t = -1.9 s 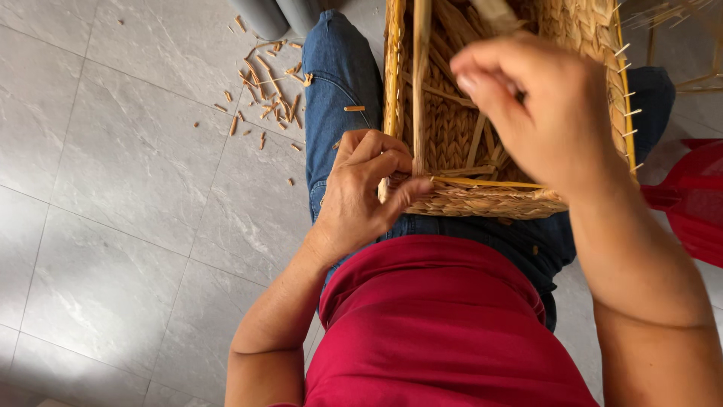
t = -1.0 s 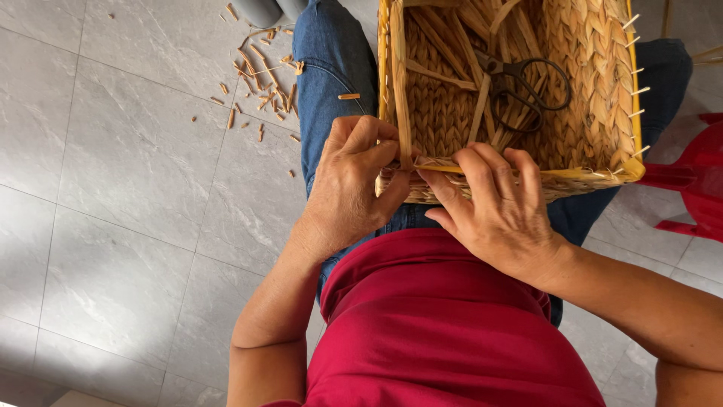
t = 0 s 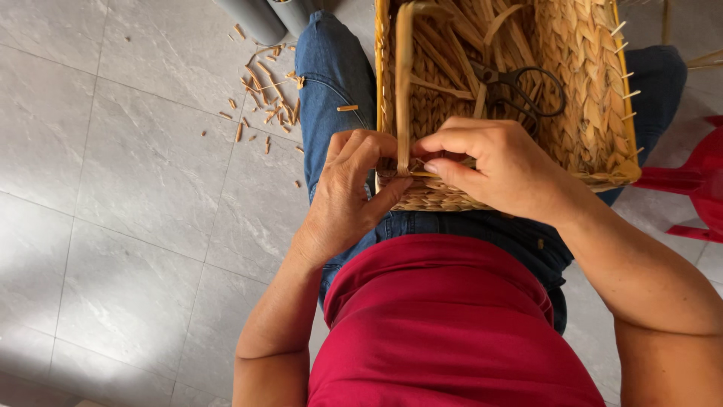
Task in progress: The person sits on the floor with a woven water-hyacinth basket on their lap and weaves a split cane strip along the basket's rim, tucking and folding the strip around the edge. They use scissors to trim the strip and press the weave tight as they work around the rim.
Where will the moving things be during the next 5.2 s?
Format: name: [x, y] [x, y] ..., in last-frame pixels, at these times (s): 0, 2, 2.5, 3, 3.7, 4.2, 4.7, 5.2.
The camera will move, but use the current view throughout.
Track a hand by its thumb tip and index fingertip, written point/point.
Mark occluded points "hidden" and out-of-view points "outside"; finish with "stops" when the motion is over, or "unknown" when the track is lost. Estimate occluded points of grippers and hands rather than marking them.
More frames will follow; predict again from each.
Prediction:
long flat weaving strip: [403, 40] [439, 48] [440, 48] [417, 50] [416, 61] [400, 68] [457, 264] [490, 289]
left hand: [410, 185]/[400, 160] [400, 167]/[401, 161] [401, 178]/[397, 160] [402, 192]/[395, 156] [406, 164]/[401, 160] stops

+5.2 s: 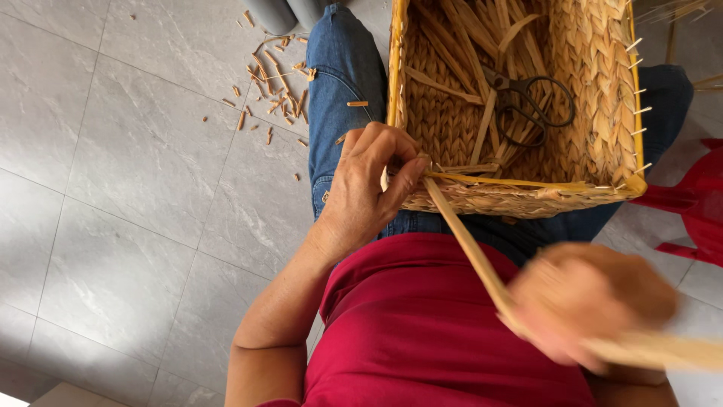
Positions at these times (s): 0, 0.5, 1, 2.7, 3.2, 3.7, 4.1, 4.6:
woven water-hyacinth basket: [514, 104] [515, 106] [479, 103] [524, 103] [522, 104] [520, 107] [522, 112] [524, 101]
long flat weaving strip: [497, 292] [554, 292] [537, 133] [504, 59] [482, 51] [455, 62] [443, 62] [451, 69]
left hand: [422, 163]/[412, 160] [413, 178]/[434, 166] [421, 173]/[427, 164] [439, 181]/[438, 160] [435, 181]/[431, 159] [438, 186]/[427, 156] [432, 178]/[429, 158] [433, 166]/[429, 159]
right hand: [542, 327]/[521, 310] [682, 384]/[671, 369] [546, 86]/[544, 57] unknown

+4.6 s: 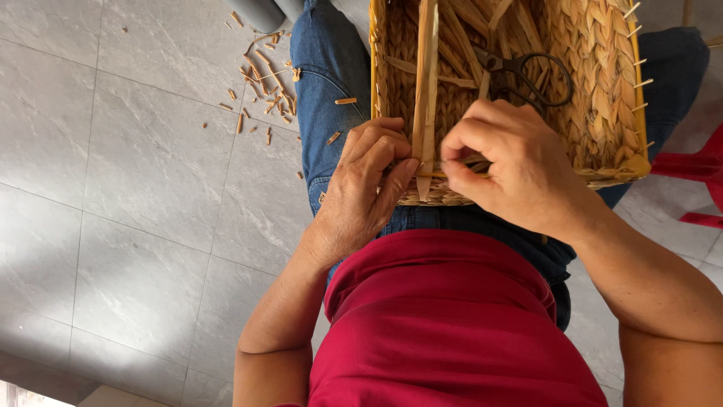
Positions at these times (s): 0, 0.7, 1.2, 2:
long flat weaving strip: [426, 62] [434, 200] [495, 302] [481, 284]
left hand: [416, 166]/[411, 159] [412, 162]/[407, 154] [414, 160]/[406, 156] [418, 197]/[427, 176]
right hand: [443, 161]/[455, 162] [469, 288]/[473, 286] [456, 259]/[447, 234] [590, 346]/[549, 324]

